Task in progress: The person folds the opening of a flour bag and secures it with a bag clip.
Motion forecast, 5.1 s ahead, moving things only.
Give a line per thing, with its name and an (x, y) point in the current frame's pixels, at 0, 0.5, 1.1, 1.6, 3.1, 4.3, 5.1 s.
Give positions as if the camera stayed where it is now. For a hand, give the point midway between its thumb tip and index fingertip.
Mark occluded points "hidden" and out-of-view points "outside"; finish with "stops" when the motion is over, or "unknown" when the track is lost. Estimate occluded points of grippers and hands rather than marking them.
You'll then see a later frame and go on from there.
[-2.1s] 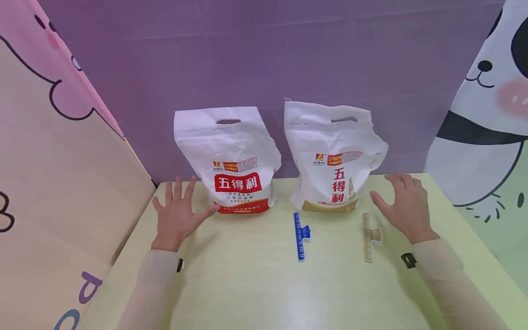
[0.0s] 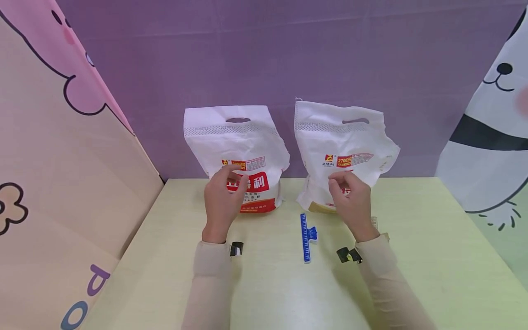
left hand: (238, 172) (244, 173) (253, 175) (255, 174) (257, 128) (249, 112) (248, 115)
right hand: (322, 179) (306, 176) (293, 177) (285, 177) (276, 161) stops

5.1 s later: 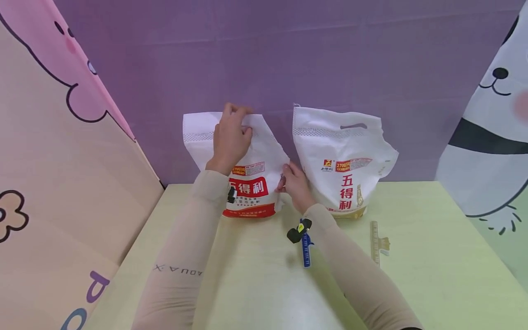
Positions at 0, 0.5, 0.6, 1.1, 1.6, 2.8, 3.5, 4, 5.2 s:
left hand: (247, 120) (244, 122) (244, 121) (247, 121) (259, 125) (251, 140) (252, 137) (253, 136) (248, 137)
right hand: (274, 165) (274, 165) (273, 165) (277, 161) (275, 160) (270, 161) (265, 157) (265, 155) (270, 164)

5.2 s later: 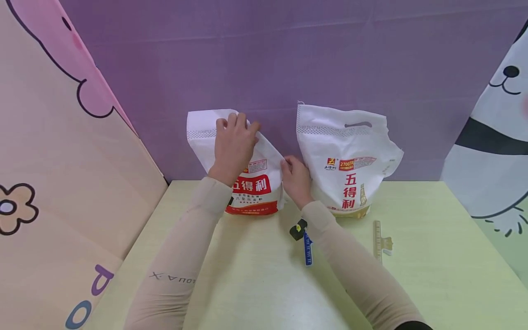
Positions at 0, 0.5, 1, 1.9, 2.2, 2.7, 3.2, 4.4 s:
right hand: (273, 162) (276, 163) (278, 165) (280, 167) (281, 170) (282, 183) (294, 201) (310, 233)

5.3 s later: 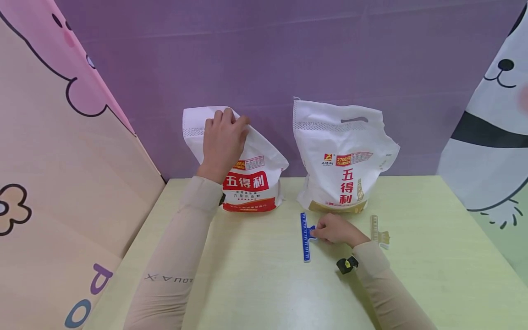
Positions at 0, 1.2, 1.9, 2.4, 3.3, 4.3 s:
blue bag clip: (306, 237) (306, 233) (299, 217) (300, 205) (299, 180) (293, 162)
right hand: (308, 234) (301, 222) (296, 210) (298, 202) (299, 178) (294, 163)

